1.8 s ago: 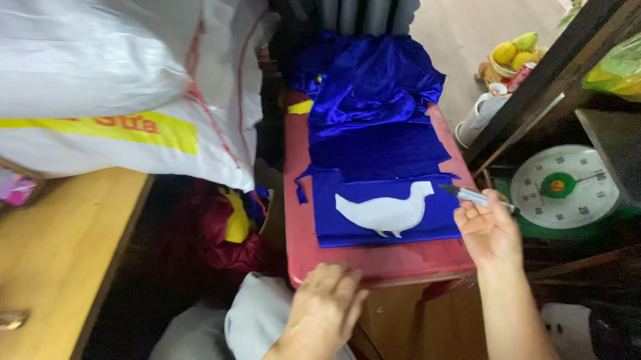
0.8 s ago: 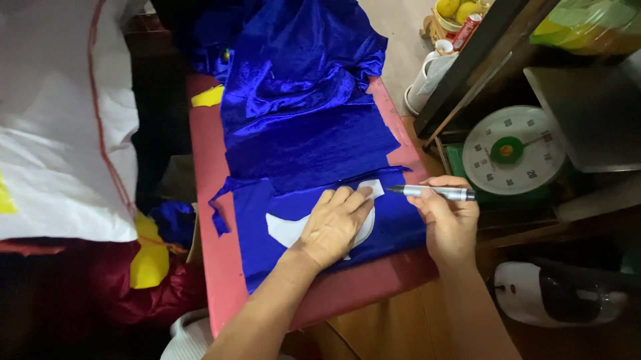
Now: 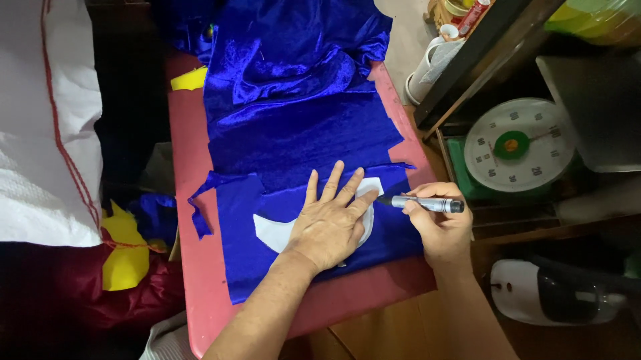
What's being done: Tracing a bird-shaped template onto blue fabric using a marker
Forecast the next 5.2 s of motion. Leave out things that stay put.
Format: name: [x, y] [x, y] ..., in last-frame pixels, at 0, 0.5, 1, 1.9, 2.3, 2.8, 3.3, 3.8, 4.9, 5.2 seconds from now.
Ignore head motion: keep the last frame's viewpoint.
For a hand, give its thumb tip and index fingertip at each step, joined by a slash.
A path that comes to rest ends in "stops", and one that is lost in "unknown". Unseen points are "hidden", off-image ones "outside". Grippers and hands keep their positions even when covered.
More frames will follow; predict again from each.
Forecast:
silver marker with black tip: [421, 203] [418, 204] [430, 202] [418, 206] [423, 211] [421, 214] [414, 225] [414, 222] [421, 215] [433, 207]
left hand: [361, 220]/[374, 195] [361, 221]/[376, 195] [361, 223]/[377, 195] [361, 223]/[378, 194] [361, 222]/[377, 193] [362, 221]/[377, 193] [364, 223]/[376, 193] [364, 222]/[376, 192] [364, 223]/[375, 193] [363, 227]/[362, 208]
right hand: [405, 200]/[420, 197] [405, 201]/[419, 198] [417, 196]/[432, 196] [405, 203]/[419, 200] [407, 206]/[422, 206] [405, 211]/[420, 209] [397, 227]/[411, 222] [400, 221]/[410, 218] [407, 211]/[422, 210] [426, 200]/[437, 199]

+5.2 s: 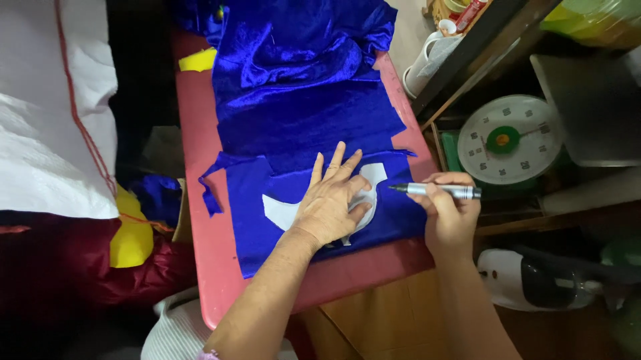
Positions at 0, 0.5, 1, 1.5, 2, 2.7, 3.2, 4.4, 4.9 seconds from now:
silver marker with black tip: [435, 190] [430, 213] [418, 223] [395, 234] [392, 235] [392, 236] [392, 236] [403, 233] [408, 227]
left hand: [368, 209]/[367, 190] [362, 207]/[359, 205] [348, 223]/[354, 224] [344, 240]/[359, 224] [343, 244]/[359, 222] [341, 244]/[359, 223] [344, 244]/[358, 224] [344, 245]/[361, 227] [347, 231]/[366, 226]
right hand: [429, 183]/[439, 183] [425, 206]/[436, 208] [408, 217]/[422, 218] [385, 232]/[397, 229] [381, 235]/[394, 231] [382, 237]/[393, 234] [383, 237]/[395, 232] [389, 229]/[404, 228] [394, 225]/[407, 222]

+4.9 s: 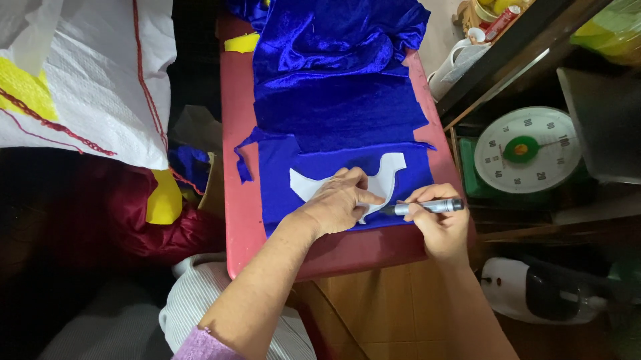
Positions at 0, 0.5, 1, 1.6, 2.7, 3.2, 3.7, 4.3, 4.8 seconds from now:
silver marker with black tip: [422, 207] [427, 201] [433, 185] [443, 181] [385, 216] [386, 217] [392, 221] [402, 216] [385, 217]
left hand: [363, 209]/[381, 206] [363, 209]/[380, 207] [364, 211]/[385, 205] [359, 208]/[379, 192] [339, 216]/[370, 194] [340, 214]/[370, 194] [341, 215]/[369, 199] [341, 216]/[367, 211] [337, 216]/[369, 200]
right hand: [409, 204]/[422, 202] [416, 196]/[427, 196] [423, 183]/[434, 180] [436, 176]/[449, 174] [375, 216]/[386, 211] [375, 217]/[386, 215] [382, 217]/[391, 218] [394, 213]/[403, 212] [375, 216]/[388, 214]

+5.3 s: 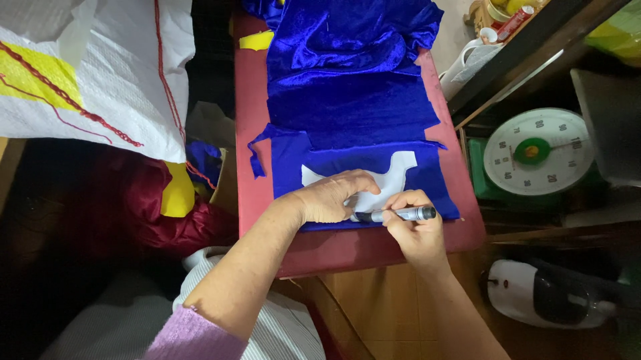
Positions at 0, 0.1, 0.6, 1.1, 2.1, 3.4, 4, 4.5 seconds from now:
silver marker with black tip: [395, 215] [396, 215] [402, 215] [394, 213] [379, 212] [430, 198] [417, 170] [417, 170]
left hand: [346, 211]/[376, 195] [347, 210]/[377, 196] [349, 217]/[378, 196] [352, 220]/[378, 192] [343, 198]/[374, 186] [346, 206]/[375, 193] [350, 204]/[374, 198] [385, 222]/[368, 197]
right hand: [385, 214]/[397, 213] [386, 211]/[396, 210] [392, 211]/[402, 211] [384, 213]/[395, 210] [366, 210]/[380, 206] [425, 193]/[433, 190] [418, 164]/[422, 164] [414, 163]/[420, 161]

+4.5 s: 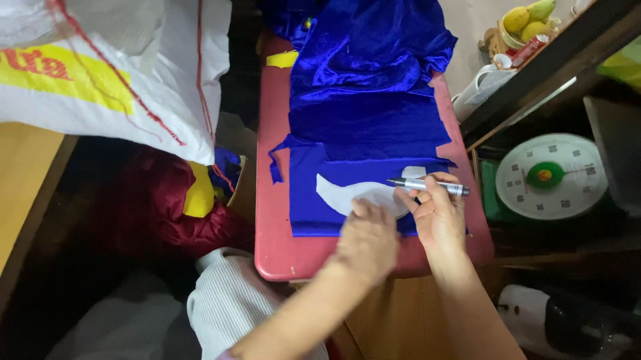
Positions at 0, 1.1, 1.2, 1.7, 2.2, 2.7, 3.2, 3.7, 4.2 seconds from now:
silver marker with black tip: [429, 186] [369, 196] [369, 195] [367, 195] [360, 194] [351, 189] [343, 181] [337, 175] [334, 168]
left hand: [396, 234]/[380, 210] [429, 251]/[391, 214] [431, 252]/[391, 216] [432, 252]/[392, 217] [431, 251]/[394, 216] [432, 252]/[392, 216] [427, 246]/[387, 214] [410, 238]/[387, 213] [404, 234]/[388, 207]
right hand: [427, 179]/[432, 177] [359, 207]/[360, 198] [359, 209]/[358, 200] [358, 208]/[356, 200] [351, 205]/[349, 198] [342, 199]/[341, 191] [333, 192]/[336, 185] [326, 187]/[328, 179] [322, 177]/[324, 172]

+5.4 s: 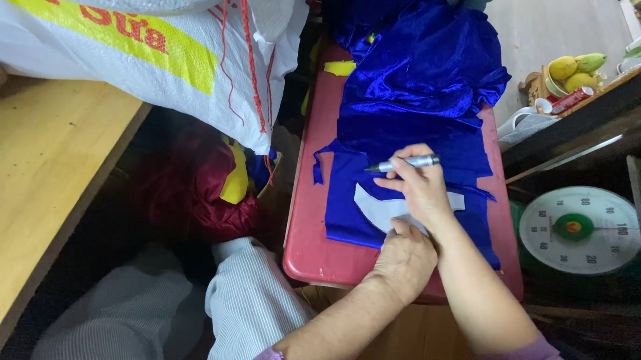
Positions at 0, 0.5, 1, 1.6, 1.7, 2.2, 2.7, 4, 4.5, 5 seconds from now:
silver marker with black tip: [402, 164] [400, 173] [394, 178] [396, 177] [395, 177] [397, 177] [397, 178] [403, 181] [405, 182] [410, 182]
left hand: [414, 246]/[413, 230] [394, 232]/[388, 224] [397, 225]/[374, 203] [397, 223]/[373, 203] [396, 224]/[374, 205] [393, 225]/[373, 205] [390, 227]/[372, 205] [388, 229]/[371, 204] [385, 232]/[371, 204] [392, 236]/[378, 204]
right hand: [393, 162]/[400, 156] [394, 169]/[401, 166] [384, 177]/[390, 173] [388, 173]/[393, 170] [387, 174]/[394, 171] [388, 173]/[394, 171] [388, 174]/[395, 172] [392, 176]/[400, 175] [395, 178]/[403, 176] [402, 178]/[411, 175]

